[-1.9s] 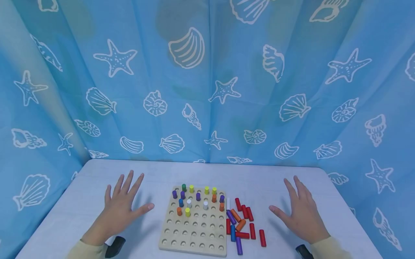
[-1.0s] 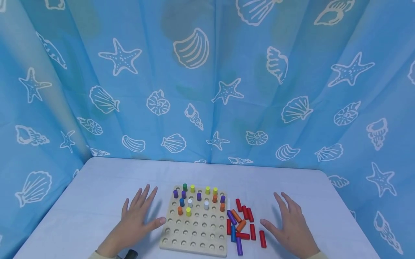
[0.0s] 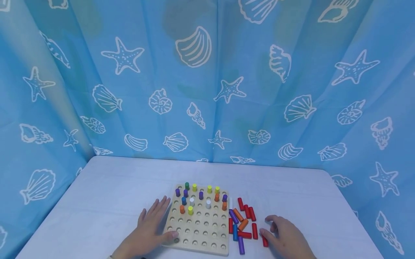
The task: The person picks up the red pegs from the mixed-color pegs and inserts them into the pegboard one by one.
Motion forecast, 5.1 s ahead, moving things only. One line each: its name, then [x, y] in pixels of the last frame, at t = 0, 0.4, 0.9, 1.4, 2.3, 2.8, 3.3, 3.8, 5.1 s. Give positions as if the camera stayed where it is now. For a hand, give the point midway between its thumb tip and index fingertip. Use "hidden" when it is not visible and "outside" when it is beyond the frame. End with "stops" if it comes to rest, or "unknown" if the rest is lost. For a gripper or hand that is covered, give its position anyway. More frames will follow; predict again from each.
red peg: [265, 240] [265, 240] [265, 240] [266, 239] [257, 222] [249, 218] [237, 217] [221, 219] [187, 218]
right hand: [262, 224] [262, 228] [262, 230] [263, 229] [254, 218] [247, 215] [234, 213] [219, 215] [189, 212]

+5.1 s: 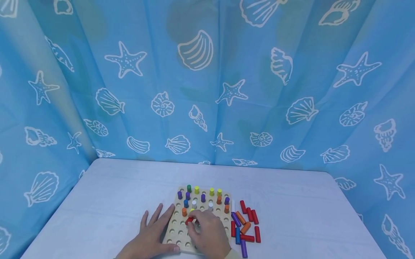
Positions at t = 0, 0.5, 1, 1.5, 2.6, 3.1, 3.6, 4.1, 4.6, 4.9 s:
red peg: [189, 220] [182, 221] [176, 222] [175, 221] stops
right hand: [191, 214] [185, 215] [180, 217] [179, 216] [177, 214] [180, 212] [188, 209] [200, 204] [213, 195] [220, 191]

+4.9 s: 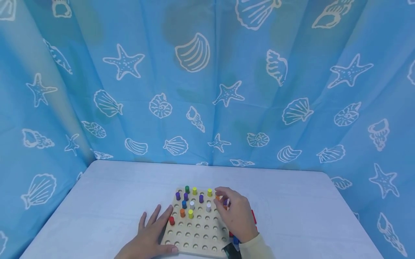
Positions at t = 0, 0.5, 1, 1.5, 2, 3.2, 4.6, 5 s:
red peg: [241, 207] [241, 207] [241, 207] [241, 207] [241, 207] [240, 205] [240, 198] [237, 195]
right hand: [218, 191] [226, 186] [234, 184] [239, 185] [242, 189] [241, 199] [240, 195] [237, 193]

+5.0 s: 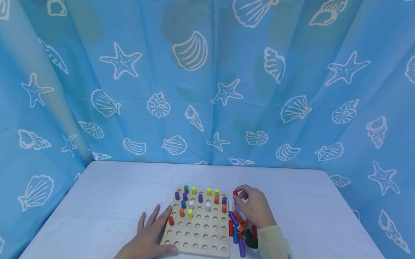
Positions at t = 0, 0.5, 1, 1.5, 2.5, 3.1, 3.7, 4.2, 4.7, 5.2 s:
red peg: [236, 194] [229, 193] [220, 196] [210, 200] [195, 206] [187, 212] [183, 216] [182, 219] stops
right hand: [236, 192] [230, 191] [221, 194] [212, 197] [196, 203] [189, 208] [186, 212] [185, 214] [185, 216] [184, 217]

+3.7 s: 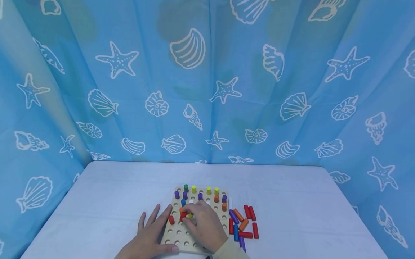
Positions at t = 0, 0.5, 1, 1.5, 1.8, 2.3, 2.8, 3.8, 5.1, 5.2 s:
right hand: [186, 211] [185, 213] [185, 215] [184, 216] [184, 215] [188, 211] [198, 202] [226, 189] [246, 195] [246, 196]

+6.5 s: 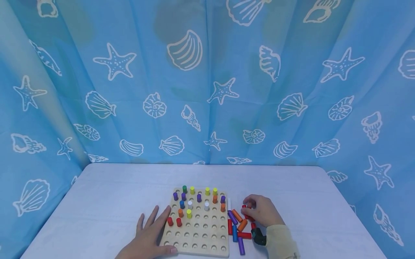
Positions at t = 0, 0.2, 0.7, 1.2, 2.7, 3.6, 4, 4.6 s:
red peg: [245, 210] [245, 210] [244, 207] [243, 205] [232, 201] [223, 201] [217, 203] [211, 205]
right hand: [244, 204] [243, 204] [242, 205] [242, 204] [232, 198] [223, 198] [216, 200] [211, 203]

